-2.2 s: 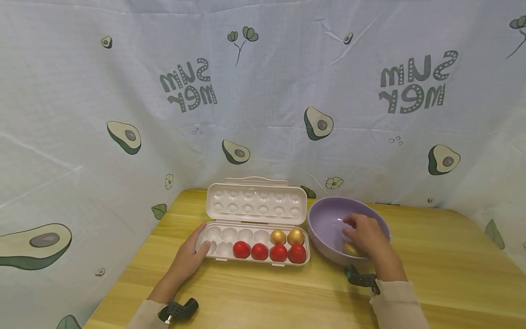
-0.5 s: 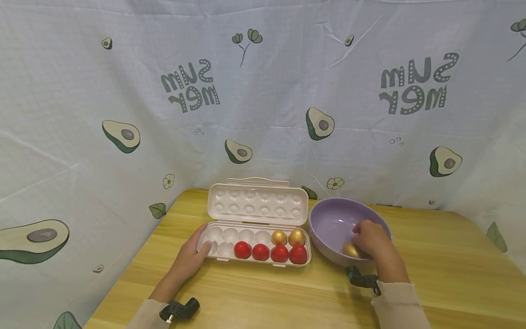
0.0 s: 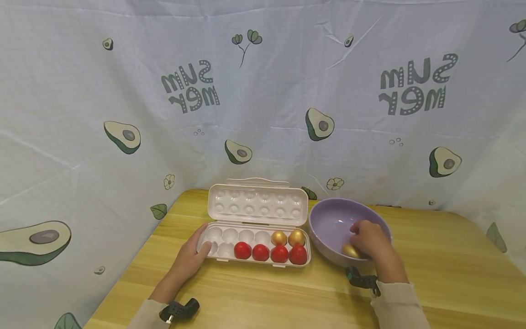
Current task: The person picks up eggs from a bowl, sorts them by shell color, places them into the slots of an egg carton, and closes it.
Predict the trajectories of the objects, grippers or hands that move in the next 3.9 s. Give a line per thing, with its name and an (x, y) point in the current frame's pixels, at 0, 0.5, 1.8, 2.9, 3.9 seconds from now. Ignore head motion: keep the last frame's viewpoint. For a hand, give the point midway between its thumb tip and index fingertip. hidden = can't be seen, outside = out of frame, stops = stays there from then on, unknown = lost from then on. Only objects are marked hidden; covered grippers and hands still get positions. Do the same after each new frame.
golden egg: hidden hidden hidden (339, 220) (318, 218)
right hand: (365, 238) (367, 241) (364, 237) (346, 216) (325, 211)

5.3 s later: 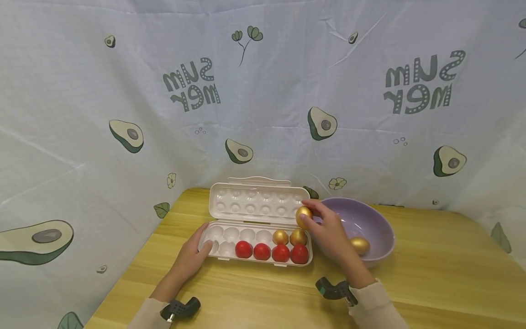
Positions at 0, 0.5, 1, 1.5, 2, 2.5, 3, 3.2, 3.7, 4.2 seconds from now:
golden egg: (303, 217) (300, 218) (298, 219) (298, 219) (295, 221) (291, 222) stops
right hand: (311, 210) (307, 213) (306, 215) (304, 215) (302, 216) (298, 218) (295, 220) stops

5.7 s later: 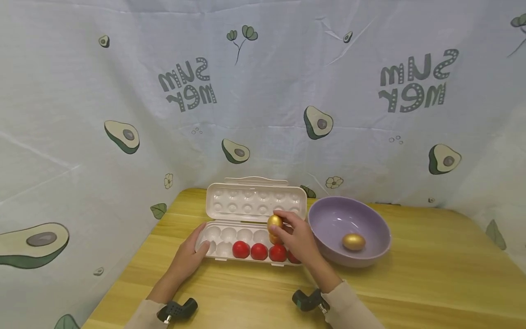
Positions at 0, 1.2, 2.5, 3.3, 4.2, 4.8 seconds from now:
golden egg: (275, 224) (268, 230) (261, 236) stops
right hand: (282, 222) (273, 229) (274, 233) (279, 229) (306, 219) (322, 219)

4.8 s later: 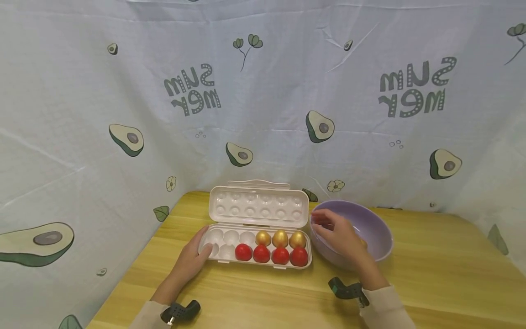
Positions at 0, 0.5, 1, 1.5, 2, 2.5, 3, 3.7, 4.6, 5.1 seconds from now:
right hand: (323, 222) (331, 221) (334, 221) (332, 224) (331, 227) (329, 230) (328, 231) (328, 233) (330, 234) (335, 232)

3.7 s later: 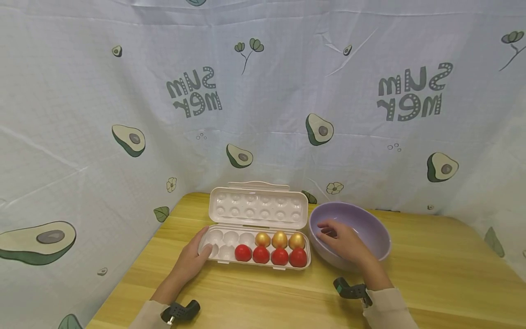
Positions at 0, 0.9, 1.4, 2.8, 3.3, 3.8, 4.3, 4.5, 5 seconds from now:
right hand: (327, 234) (329, 235) (334, 233) (359, 232) (359, 238) (358, 242) (355, 245) (355, 246) (353, 249)

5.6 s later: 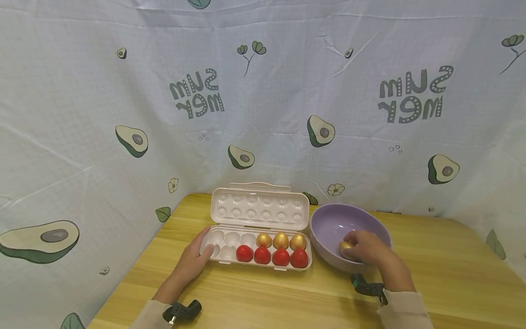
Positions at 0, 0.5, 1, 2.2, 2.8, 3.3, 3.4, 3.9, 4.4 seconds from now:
golden egg: (348, 249) (348, 249) (347, 248) (344, 244) (341, 241) (338, 239) (338, 238) (336, 236) (334, 236)
right hand: (353, 250) (352, 251) (351, 250) (349, 245) (347, 241) (344, 241) stops

